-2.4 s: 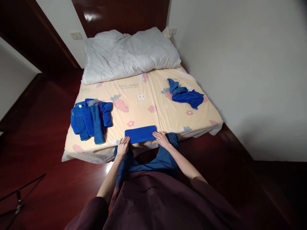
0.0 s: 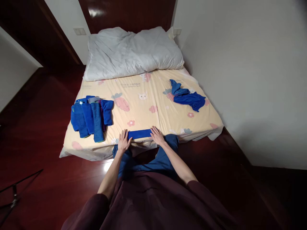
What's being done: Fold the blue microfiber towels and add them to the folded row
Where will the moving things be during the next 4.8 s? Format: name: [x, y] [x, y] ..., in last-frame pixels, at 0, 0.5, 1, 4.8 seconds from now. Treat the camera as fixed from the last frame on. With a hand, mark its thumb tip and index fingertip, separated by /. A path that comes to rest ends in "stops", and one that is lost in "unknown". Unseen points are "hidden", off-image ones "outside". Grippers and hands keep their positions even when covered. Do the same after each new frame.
royal blue microfiber towel: [140, 134] [140, 135] [143, 133] [106, 117]
left hand: [131, 138]/[128, 131] [133, 137]/[133, 141] [131, 131]/[129, 130] [142, 128]/[145, 124]

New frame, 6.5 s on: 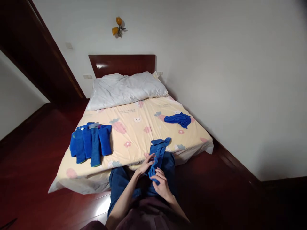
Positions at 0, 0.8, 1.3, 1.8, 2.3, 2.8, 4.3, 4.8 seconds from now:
lighter blue stained microfiber towel: [157, 157] [154, 159] [144, 156] [105, 198] [81, 200] [91, 215] [94, 212] [122, 193]
left hand: [155, 161]/[156, 155] [146, 164]/[144, 163] [123, 163]/[123, 163] [77, 192]/[76, 192] [49, 202]/[58, 201] [52, 222]/[44, 221] unknown
right hand: [155, 180]/[150, 179] [150, 182]/[144, 182] [145, 165]/[144, 159] [115, 210]/[115, 199] [120, 195]/[120, 193] [113, 206]/[115, 203] [147, 196]/[145, 194] [154, 171]/[152, 172]

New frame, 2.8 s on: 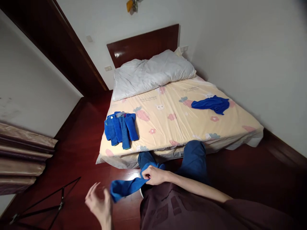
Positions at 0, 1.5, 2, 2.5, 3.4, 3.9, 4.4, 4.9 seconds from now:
lighter blue stained microfiber towel: [130, 185] [131, 183] [152, 172] [156, 132] [177, 130] [169, 104] [170, 122] [173, 127]
right hand: [147, 182]/[149, 180] [176, 179]/[174, 177] [183, 158]/[181, 158] [229, 101]/[224, 101] [240, 102]/[238, 103] [222, 98]/[219, 99] unknown

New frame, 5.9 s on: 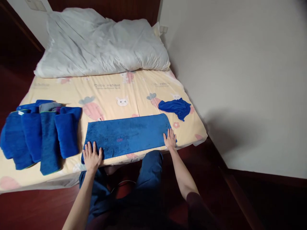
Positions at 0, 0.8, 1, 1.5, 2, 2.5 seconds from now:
left hand: [100, 149]/[94, 142] [102, 126]/[97, 120] [102, 125]/[97, 119] [102, 126]/[97, 121] [101, 150]/[97, 141] [95, 196]/[99, 185]
right hand: [164, 134]/[168, 129] [147, 121]/[149, 115] [158, 118]/[161, 113] [162, 119]/[165, 114] [164, 133]/[167, 126] [144, 160]/[142, 157]

